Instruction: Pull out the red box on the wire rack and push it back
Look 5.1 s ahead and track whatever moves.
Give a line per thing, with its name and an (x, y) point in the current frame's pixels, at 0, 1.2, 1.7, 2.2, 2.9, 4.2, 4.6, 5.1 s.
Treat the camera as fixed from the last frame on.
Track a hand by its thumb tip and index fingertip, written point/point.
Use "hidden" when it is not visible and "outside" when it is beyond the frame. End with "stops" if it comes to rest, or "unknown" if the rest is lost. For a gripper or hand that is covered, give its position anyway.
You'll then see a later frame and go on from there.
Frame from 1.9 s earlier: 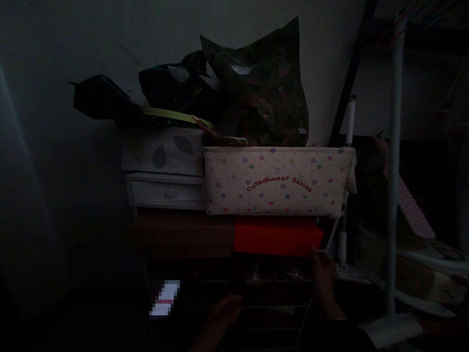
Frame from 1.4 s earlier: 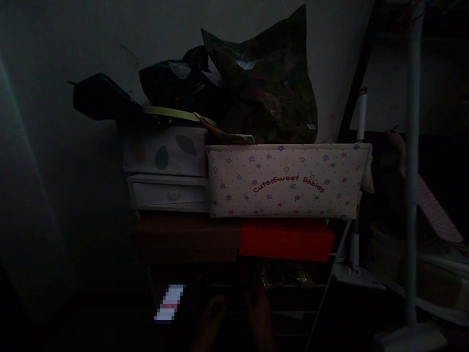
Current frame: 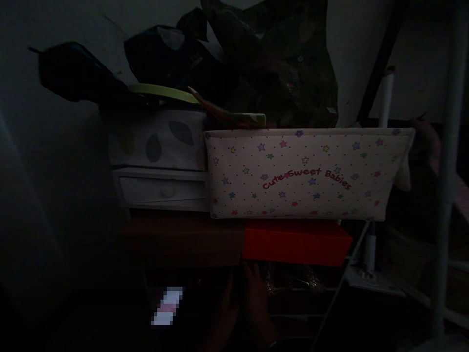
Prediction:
glittery high-heeled shoe: (272, 281) (272, 281) (272, 281) (272, 281) (272, 281) (264, 277) (265, 270) (263, 269)
left hand: (240, 293)/(235, 274) (202, 275)/(198, 274) (221, 272)/(216, 263) (226, 273)/(221, 264) (225, 276)/(222, 263) unknown
right hand: (246, 277)/(240, 257) (241, 276)/(250, 259) (241, 278)/(247, 257) (244, 279)/(248, 257) (243, 278)/(249, 257) (264, 281)/(267, 262) (262, 269)/(265, 259) (261, 267)/(263, 258)

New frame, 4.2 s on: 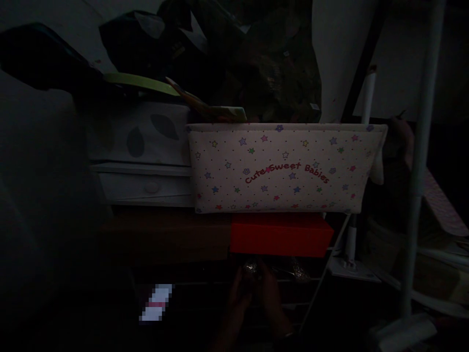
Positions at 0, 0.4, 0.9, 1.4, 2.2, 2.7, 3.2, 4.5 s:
glittery high-heeled shoe: (251, 270) (251, 263) (249, 262) stops
glittery high-heeled shoe: (298, 271) (298, 271) (298, 271) (298, 271) (298, 270) (295, 264) (278, 264) (265, 263)
right hand: (251, 274)/(255, 256) (248, 262)/(252, 253) (247, 260)/(250, 252) (246, 258)/(252, 250) (300, 269)/(291, 267) (283, 261)/(288, 261) (271, 264)/(282, 255) (261, 263)/(269, 254)

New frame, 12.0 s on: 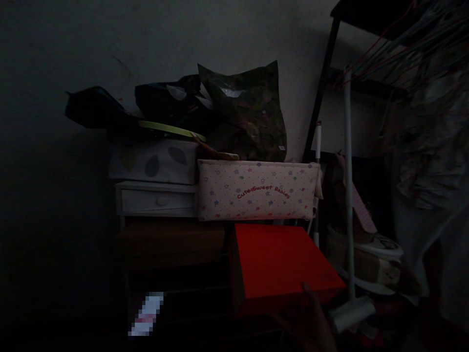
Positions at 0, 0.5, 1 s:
red shoe box: (282, 269) (272, 240) (271, 241)
right hand: (303, 287)/(299, 283) (276, 239)/(276, 240) (213, 261)/(209, 234)

